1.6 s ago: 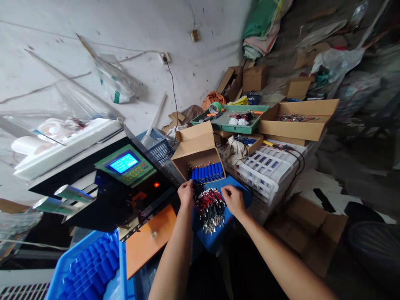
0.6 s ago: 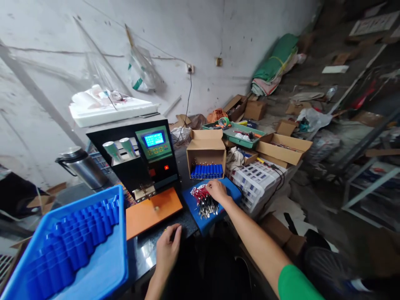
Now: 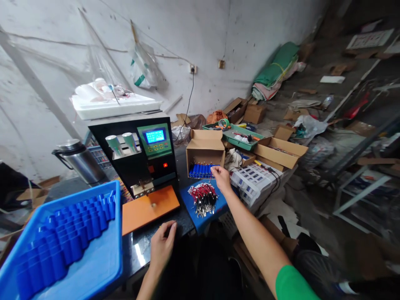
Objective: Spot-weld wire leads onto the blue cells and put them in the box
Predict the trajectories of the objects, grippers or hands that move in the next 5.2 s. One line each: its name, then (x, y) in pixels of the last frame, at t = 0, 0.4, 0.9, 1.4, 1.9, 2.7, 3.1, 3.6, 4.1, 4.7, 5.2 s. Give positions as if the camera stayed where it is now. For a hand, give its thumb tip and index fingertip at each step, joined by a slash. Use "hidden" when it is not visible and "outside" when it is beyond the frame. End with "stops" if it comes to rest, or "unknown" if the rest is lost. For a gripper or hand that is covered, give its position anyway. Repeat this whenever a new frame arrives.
red and black wire lead: (211, 172) (187, 200) (163, 222) (171, 234) (174, 239) (179, 228) (170, 203) (153, 199) stops
left hand: (176, 224)/(176, 223) (178, 217)/(176, 213) (164, 226)/(165, 230) (113, 256)/(117, 246) (71, 275)/(83, 254) (154, 208)/(153, 206) stops
right hand: (212, 168)/(210, 170) (189, 186)/(187, 188) (165, 218)/(165, 217) (166, 233)/(168, 237) (169, 236)/(171, 241) (176, 221)/(178, 226) (168, 202)/(168, 206) (152, 197)/(152, 201) stops

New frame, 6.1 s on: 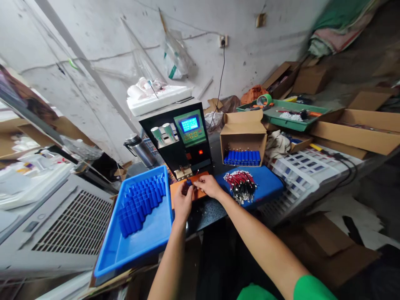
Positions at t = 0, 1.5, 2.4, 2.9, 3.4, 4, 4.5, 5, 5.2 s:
left hand: (192, 185)/(190, 182) (196, 193)/(196, 183) (193, 185)/(193, 185) stops
right hand: (193, 182)/(198, 187) (198, 182)/(199, 184) (199, 177)/(201, 182) (194, 178)/(196, 181) (190, 178)/(192, 182) (190, 178)/(192, 182) (190, 179)/(192, 182) (189, 178)/(191, 182) (200, 173)/(202, 178)

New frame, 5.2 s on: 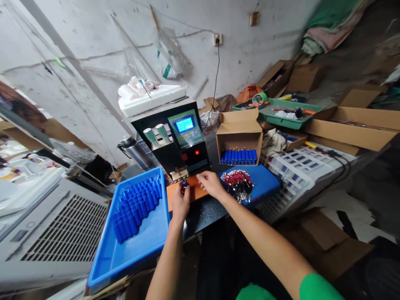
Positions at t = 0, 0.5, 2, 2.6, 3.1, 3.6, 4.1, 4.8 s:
blue cylindrical battery cell: (184, 185) (201, 179) hidden hidden hidden hidden hidden hidden
red and black wire lead: (188, 183) (206, 177) hidden hidden hidden hidden hidden hidden
red and black wire lead: hidden hidden hidden hidden (231, 166) (226, 168) (198, 205) (197, 221)
left hand: (189, 185)/(188, 183) (204, 180)/(200, 176) (221, 185)/(220, 181) (219, 205)/(220, 205) (219, 205)/(220, 205) (213, 204)/(214, 200) (197, 209)/(199, 206) (187, 234)/(189, 228)
right hand: (196, 174)/(198, 179) (257, 163)/(256, 171) (253, 167)/(251, 171) (235, 162)/(233, 161) (233, 163)/(231, 164) (223, 161)/(224, 160) (197, 201)/(199, 204) (192, 225)/(195, 227)

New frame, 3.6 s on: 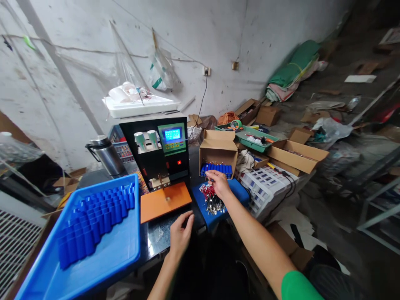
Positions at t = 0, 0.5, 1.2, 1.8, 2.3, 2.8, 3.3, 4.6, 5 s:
blue cylindrical battery cell: hidden hidden hidden hidden (113, 230) (167, 198) stops
red and black wire lead: (208, 180) (178, 216) (175, 233) (188, 236) (191, 231) (194, 214) (171, 190) stops
left hand: (193, 216)/(194, 213) (176, 220)/(178, 218) (162, 249)/(165, 243) (102, 245)/(110, 222) (125, 226)/(121, 219) (172, 198)/(171, 197) (171, 197)/(170, 193) stops
right hand: (206, 173)/(207, 173) (178, 211)/(179, 215) (170, 238)/(172, 241) (180, 236)/(182, 240) (183, 227)/(184, 232) (188, 210)/(188, 214) (170, 188)/(170, 191) (168, 190)/(167, 193) (170, 193)/(171, 197)

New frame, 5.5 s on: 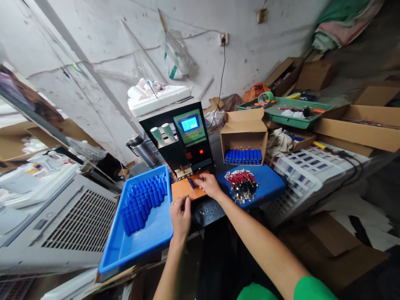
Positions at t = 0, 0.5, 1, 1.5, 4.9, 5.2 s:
red and black wire lead: (197, 178) (195, 187) (198, 184) (198, 179) (192, 177) (192, 177)
left hand: (189, 197)/(190, 196) (191, 193)/(192, 193) (197, 193)/(197, 182) (195, 186)/(194, 186) (193, 184)/(193, 183) (193, 184)/(193, 183)

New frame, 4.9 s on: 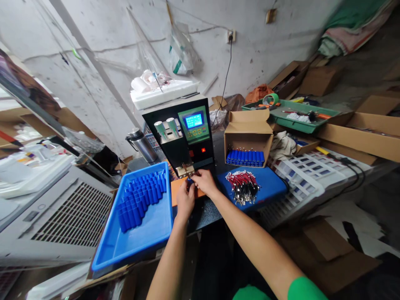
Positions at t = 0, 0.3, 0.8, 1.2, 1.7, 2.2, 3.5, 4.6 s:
blue cylindrical battery cell: (189, 182) (189, 182) (189, 182) (189, 182) (222, 160) (228, 147) hidden hidden
red and black wire lead: (193, 176) (193, 176) (193, 176) (193, 182) (226, 159) hidden hidden hidden
red and black wire lead: hidden hidden hidden hidden hidden hidden (252, 168) (250, 159)
left hand: (193, 183)/(194, 182) (193, 183)/(193, 181) (195, 182)/(194, 179) (193, 181)/(192, 179) (222, 163)/(220, 159) (225, 155)/(229, 145) (221, 202)/(222, 200) (218, 201)/(219, 198)
right hand: (191, 175)/(193, 179) (191, 175)/(193, 179) (191, 175)/(193, 179) (224, 163)/(223, 170) (268, 167)/(265, 174) (266, 167)/(263, 174) (254, 167)/(251, 169) (249, 150)/(249, 152)

